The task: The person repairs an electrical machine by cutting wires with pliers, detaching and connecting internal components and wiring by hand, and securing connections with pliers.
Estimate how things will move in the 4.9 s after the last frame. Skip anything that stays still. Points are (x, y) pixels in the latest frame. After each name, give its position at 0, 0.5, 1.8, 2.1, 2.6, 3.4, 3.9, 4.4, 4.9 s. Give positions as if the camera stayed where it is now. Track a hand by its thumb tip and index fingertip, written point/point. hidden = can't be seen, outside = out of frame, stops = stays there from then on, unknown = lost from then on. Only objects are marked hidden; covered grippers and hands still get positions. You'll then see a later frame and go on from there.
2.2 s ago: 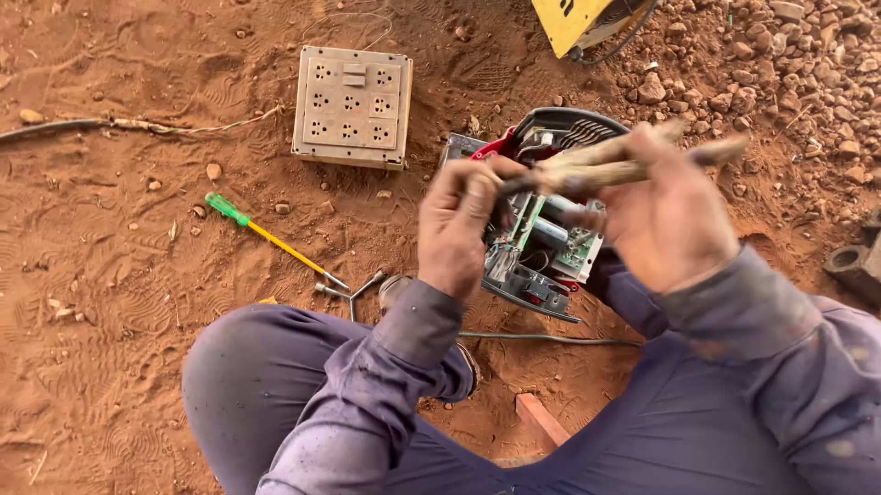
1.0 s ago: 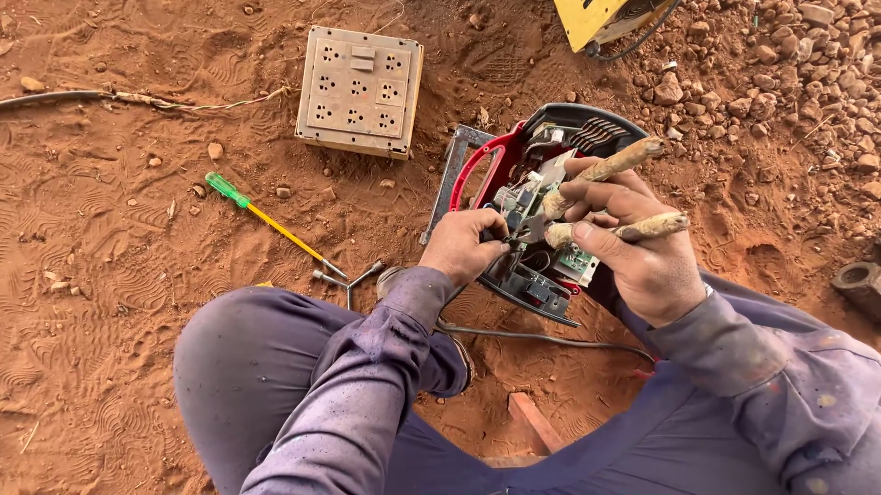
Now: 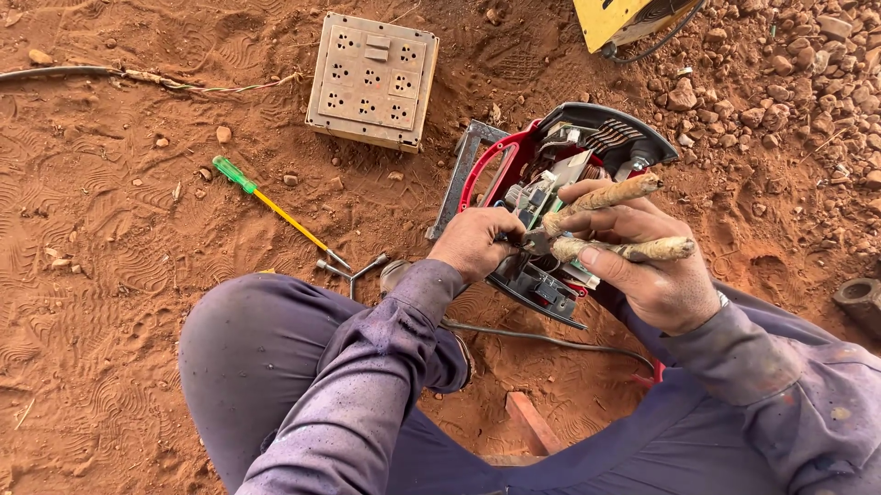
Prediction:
pliers with worn beige handles: (595, 227) (597, 227) (600, 227) (602, 229) (598, 234) (592, 233) (616, 225) (617, 220) (608, 225)
right hand: (584, 255)/(566, 230) (588, 257)/(576, 236) (592, 227)/(596, 183) (592, 232)/(601, 193) (589, 235)/(595, 199) (583, 228)/(584, 201) (628, 220)/(626, 163) (628, 230)/(639, 156) (618, 232)/(627, 168)

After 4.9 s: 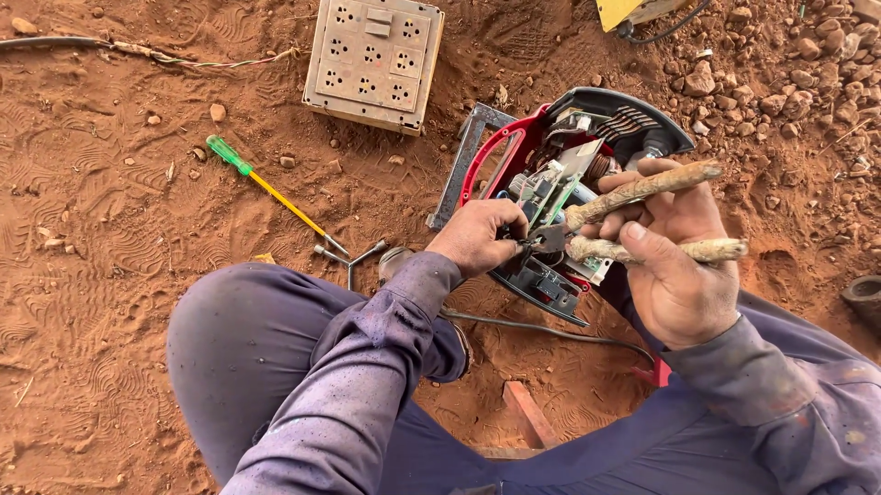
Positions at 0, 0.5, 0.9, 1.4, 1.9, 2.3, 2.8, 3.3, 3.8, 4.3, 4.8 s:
pliers with worn beige handles: (622, 224) (621, 226) (624, 229) (620, 232) (614, 231) (732, 259) (461, 356) (482, 327) stops
small black and yellow wired component: hidden hidden hidden hidden hidden (507, 229) (484, 200) (499, 179) (508, 158) (526, 164) (489, 218)
left hand: (518, 251)/(520, 238) (516, 251)/(518, 238) (517, 250)/(520, 237) (517, 252)/(521, 239) (517, 251)/(523, 238) (515, 245)/(525, 235) (455, 139)/(498, 168) (493, 149)/(501, 150) (528, 166)/(517, 127) (552, 176)/(530, 134) (507, 227)/(493, 198)
right hand: (633, 233)/(647, 164) (631, 234)/(632, 171) (633, 237)/(629, 185) (618, 241)/(617, 194) (612, 244)/(606, 186) (705, 263)/(707, 263) (464, 382)/(461, 346) (552, 254)/(543, 241) (540, 233)/(529, 232) (541, 245)/(522, 245) (543, 240)/(517, 236)

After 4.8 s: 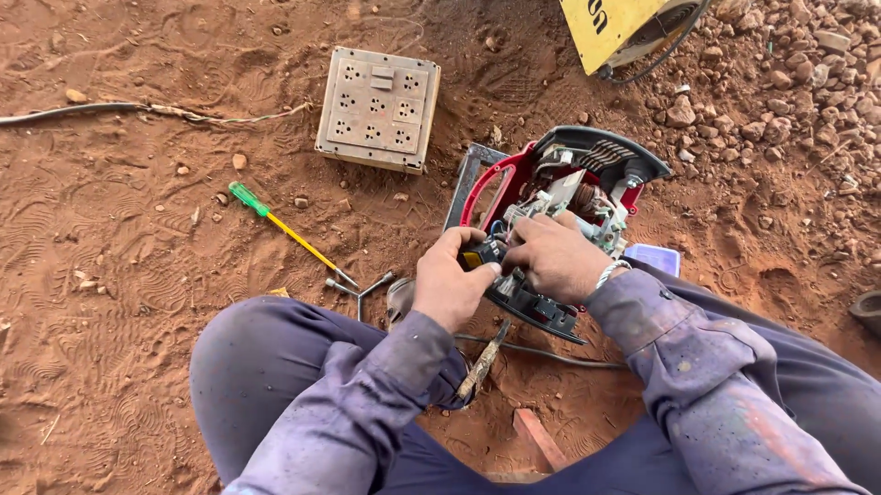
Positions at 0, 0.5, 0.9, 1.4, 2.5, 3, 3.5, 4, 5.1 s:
small black and yellow wired component: (480, 256) (476, 243) (490, 265) (489, 262) (488, 264) (490, 266) (490, 263) (494, 263) (505, 261)
left hand: (497, 264)/(483, 237) (490, 253)/(486, 229) (496, 278)/(494, 256) (499, 277)/(492, 257) (507, 275)/(494, 257) (506, 279)/(495, 260) (507, 275)/(498, 253) (504, 273)/(499, 256) (513, 270)/(508, 249)
right hand: (534, 274)/(510, 271) (528, 271)/(508, 258) (515, 259)/(513, 255) (513, 259)/(512, 255) (518, 259)/(515, 253) (513, 261)/(512, 255) (516, 267)/(515, 256) (515, 267)/(515, 255) (526, 266)/(519, 253)

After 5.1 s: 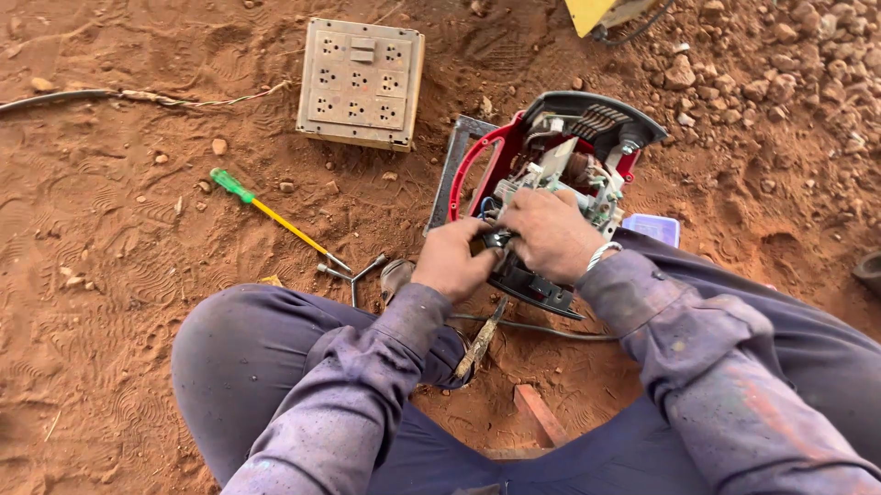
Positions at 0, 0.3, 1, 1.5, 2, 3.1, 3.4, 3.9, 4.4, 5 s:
small black and yellow wired component: (490, 241) (489, 264) hidden hidden hidden hidden hidden hidden hidden hidden
left hand: (498, 250)/(492, 228) (489, 237)/(492, 241) (480, 227)/(480, 229) (464, 221)/(467, 223) (471, 221)/(469, 225) (477, 246)/(476, 241) (475, 248)/(474, 247) (476, 244)/(475, 243) stops
right hand: (511, 244)/(504, 231) (539, 260)/(533, 243) (502, 237)/(493, 230) (498, 247)/(489, 233) (496, 245)/(487, 234) (492, 250)/(484, 234) (498, 250)/(496, 239) (492, 249)/(490, 235) (502, 250)/(499, 239) (492, 250)/(490, 231)

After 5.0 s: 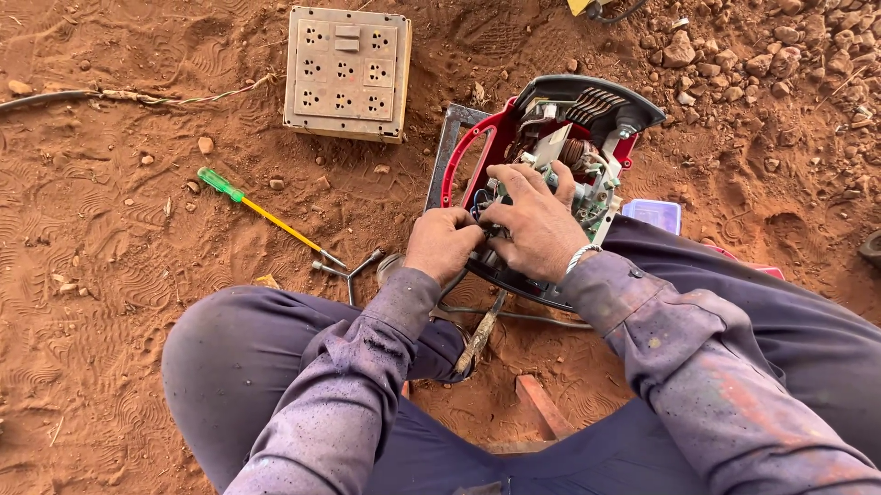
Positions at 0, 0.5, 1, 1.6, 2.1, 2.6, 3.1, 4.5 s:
left hand: (478, 234)/(480, 234) (486, 238)/(486, 238) (478, 233)/(483, 243) (482, 231)/(489, 242) (474, 246)/(478, 244) (488, 242)/(490, 240) (486, 241)/(489, 240) (475, 214)/(484, 209)
right hand: (493, 244)/(490, 224) (509, 240)/(506, 232) (502, 236)/(494, 223) (500, 230)/(492, 215) (612, 190)/(604, 172) (571, 225)/(560, 221) (574, 223)/(562, 221) (501, 264)/(507, 253)

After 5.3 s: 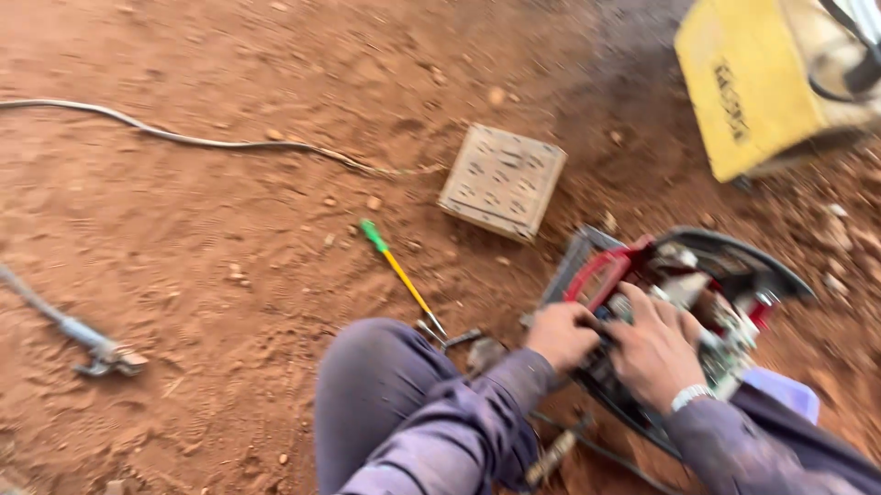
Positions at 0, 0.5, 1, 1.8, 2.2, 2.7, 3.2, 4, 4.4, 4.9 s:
left hand: (593, 336)/(594, 324) (592, 339)/(584, 335) (597, 342)/(591, 342) (602, 351)/(583, 346) (605, 357)/(593, 350) (586, 344)/(580, 344) (594, 348)/(587, 348) (603, 348)/(605, 339) (621, 357)/(626, 346) (631, 359)/(637, 344)
right hand: (615, 347)/(599, 323) (565, 339)/(559, 319) (537, 350)/(528, 332) (622, 362)/(614, 349) (623, 356)/(613, 345) (619, 352)/(609, 346) (623, 350)/(607, 341) (617, 353)/(615, 340) (625, 359)/(626, 345) (637, 351)/(640, 347)

